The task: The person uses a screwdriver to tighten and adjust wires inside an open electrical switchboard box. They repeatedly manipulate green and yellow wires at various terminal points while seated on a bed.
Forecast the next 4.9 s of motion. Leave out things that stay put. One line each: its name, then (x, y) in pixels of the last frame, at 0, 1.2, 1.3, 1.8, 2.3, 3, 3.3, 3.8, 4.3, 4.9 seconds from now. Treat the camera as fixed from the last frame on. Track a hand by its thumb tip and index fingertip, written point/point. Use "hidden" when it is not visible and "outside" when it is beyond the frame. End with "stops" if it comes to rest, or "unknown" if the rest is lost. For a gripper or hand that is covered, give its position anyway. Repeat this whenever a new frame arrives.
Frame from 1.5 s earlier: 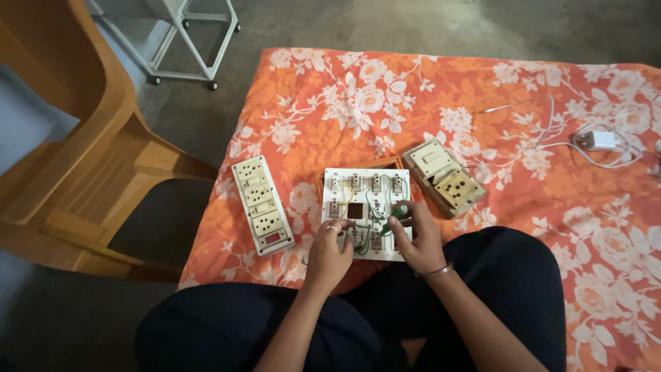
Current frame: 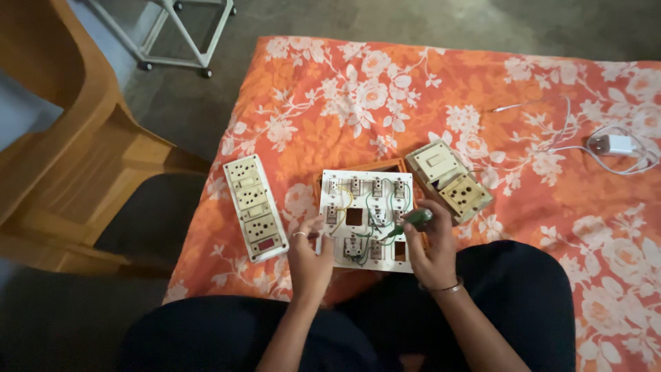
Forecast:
green screwdriver: (405, 223) (421, 209) (422, 208) (385, 216) (358, 232) (354, 232) (356, 229) (358, 229) (362, 229) (355, 225)
left hand: (325, 235)/(321, 219) (315, 218)/(307, 207) (314, 217)/(308, 207) (321, 216)/(317, 208) (340, 232)/(344, 217) (355, 245)/(354, 235) (360, 246)/(355, 230) (359, 245)/(359, 230) (361, 245)/(360, 232) (365, 239)/(360, 220)
right hand: (408, 225)/(421, 202) (441, 204)/(448, 186) (441, 204)/(450, 185) (391, 223)/(404, 199) (363, 240)/(361, 220) (354, 244)/(349, 218) (349, 242)/(354, 222) (361, 238)/(354, 219) stops

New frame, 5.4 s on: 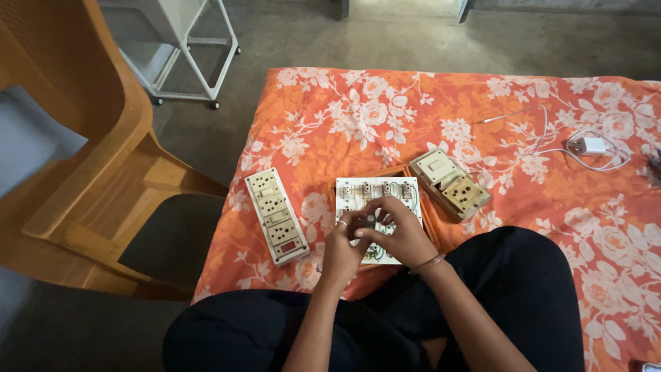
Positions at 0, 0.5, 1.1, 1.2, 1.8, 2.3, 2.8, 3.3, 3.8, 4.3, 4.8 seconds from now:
green screwdriver: (370, 221) (371, 222) (368, 221) (369, 218) (372, 216) (369, 220) (382, 215) (392, 217) (389, 212) (387, 213) (380, 215)
left hand: (371, 233)/(366, 215) (373, 233)/(367, 214) (372, 230)/(366, 212) (373, 230)/(367, 211) (372, 230)/(369, 211) (371, 230)/(368, 213) (360, 227)/(363, 210) (354, 222)/(358, 210) (351, 220)/(357, 211) (355, 222)/(361, 214) (342, 231)/(346, 222)
right hand: (362, 234)/(368, 211) (362, 233)/(370, 212) (363, 233)/(370, 210) (366, 229)/(367, 206) (367, 226)/(368, 207) (362, 231)/(373, 212) (374, 220)/(384, 206) (393, 215)/(403, 205) (394, 209)/(397, 200) (384, 213)/(387, 203) (356, 231)/(352, 210)

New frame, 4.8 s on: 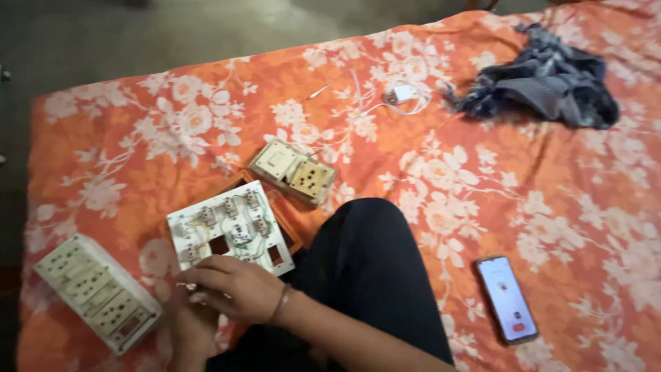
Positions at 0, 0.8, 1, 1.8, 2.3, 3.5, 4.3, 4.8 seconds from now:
left hand: (205, 285)/(208, 272) (230, 280)/(229, 273) (225, 283)/(222, 265) (233, 282)/(217, 265) (236, 278)/(217, 264) (239, 275)/(213, 256) (231, 272)/(212, 254) (232, 276)/(218, 256)
right hand: (199, 300)/(183, 280) (207, 283)/(216, 257) (209, 279)/(201, 263) (213, 283)/(217, 261) (211, 279)/(214, 258) (217, 276)/(213, 259) (213, 277)/(212, 252) (209, 284)/(220, 259)

